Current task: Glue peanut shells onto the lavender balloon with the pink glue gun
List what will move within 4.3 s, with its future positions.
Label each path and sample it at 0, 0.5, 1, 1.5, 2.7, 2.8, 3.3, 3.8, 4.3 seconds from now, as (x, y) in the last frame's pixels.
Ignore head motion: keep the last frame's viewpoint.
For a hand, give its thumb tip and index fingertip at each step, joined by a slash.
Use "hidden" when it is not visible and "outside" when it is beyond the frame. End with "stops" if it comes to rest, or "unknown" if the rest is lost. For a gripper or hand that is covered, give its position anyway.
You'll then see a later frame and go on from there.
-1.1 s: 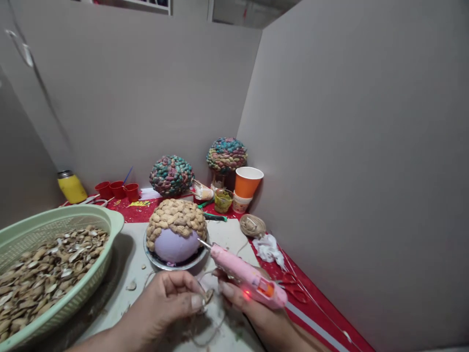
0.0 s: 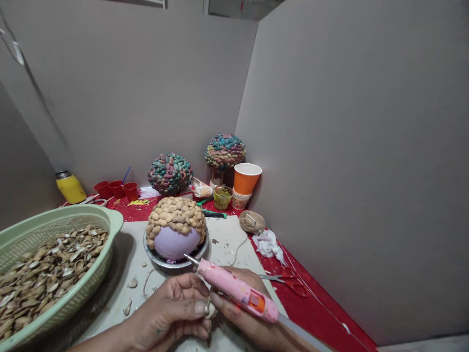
pink glue gun: (236, 290) (235, 298) (233, 306) hidden (235, 298) (241, 289) (239, 302) (233, 305) (231, 305)
peanut shell: (210, 311) (209, 317) (209, 317) (184, 273) (179, 260) (180, 264) (182, 269) (180, 261) (180, 261)
left hand: (211, 307)/(212, 295) (210, 309)/(214, 299) (209, 313)/(212, 296) (181, 273)/(173, 262) (176, 263)/(164, 255) (177, 265)/(167, 254) (178, 270)/(169, 257) (175, 267)/(169, 260) (173, 271)/(171, 262)
right hand: (205, 291)/(214, 302) (211, 299)/(220, 308) (216, 315)/(222, 310) unknown

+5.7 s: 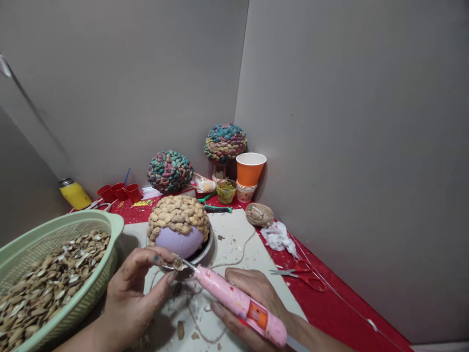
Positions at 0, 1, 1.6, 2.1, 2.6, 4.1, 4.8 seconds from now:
pink glue gun: (239, 304) (237, 305) (238, 309) (238, 311) (239, 312) hidden (238, 259)
peanut shell: (178, 263) (175, 260) (176, 259) (179, 261) (181, 262) (132, 231) (145, 237)
left hand: (169, 272)/(164, 266) (165, 269)/(159, 262) (167, 269)/(160, 263) (169, 271)/(165, 263) (171, 274)/(169, 265) (130, 237)/(118, 233) (149, 239)/(136, 238)
right hand: (215, 298)/(236, 311) (215, 303)/(237, 313) (217, 304)/(237, 316) (217, 303)/(239, 320) (216, 306)/(237, 321) unknown

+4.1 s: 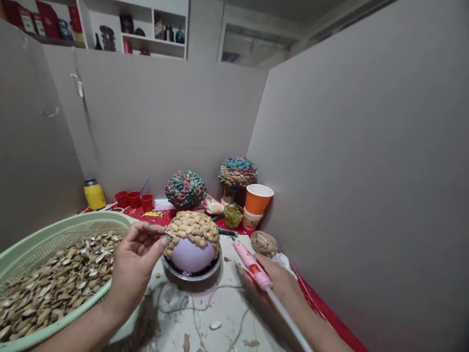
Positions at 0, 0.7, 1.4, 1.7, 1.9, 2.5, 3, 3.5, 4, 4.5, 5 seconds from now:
peanut shell: (169, 233) (175, 240) (183, 244) (183, 243) (184, 242) (187, 245) (187, 246) (188, 246) (187, 245) hidden hidden
left hand: (169, 237)/(157, 232) (179, 242)/(166, 240) (186, 242)/(180, 243) (186, 240)/(181, 243) (188, 242)/(182, 244) (183, 243)/(183, 247) (181, 254)/(186, 246) (184, 252)/(187, 246) (183, 253)/(187, 248) (173, 255)/(178, 246) (179, 253)/(174, 228)

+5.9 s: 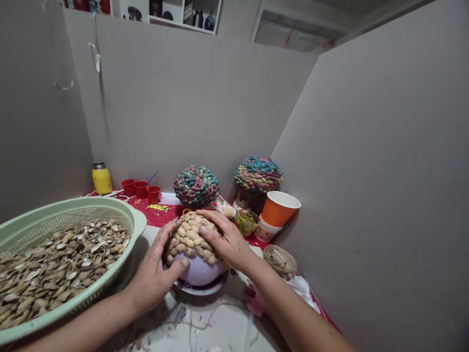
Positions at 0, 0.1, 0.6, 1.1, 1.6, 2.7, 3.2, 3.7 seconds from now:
left hand: (182, 257)/(179, 223) (183, 257)/(179, 223) (187, 254)/(180, 223) (187, 252)/(179, 224) (188, 255)/(180, 224) (161, 241)/(162, 224) unknown
right hand: (201, 228)/(195, 215) (200, 228)/(195, 215) (200, 228)/(194, 214) (200, 229)/(195, 215) (200, 227)/(194, 214) (211, 221)/(203, 210) (267, 303)/(260, 279) (272, 308)/(271, 293)

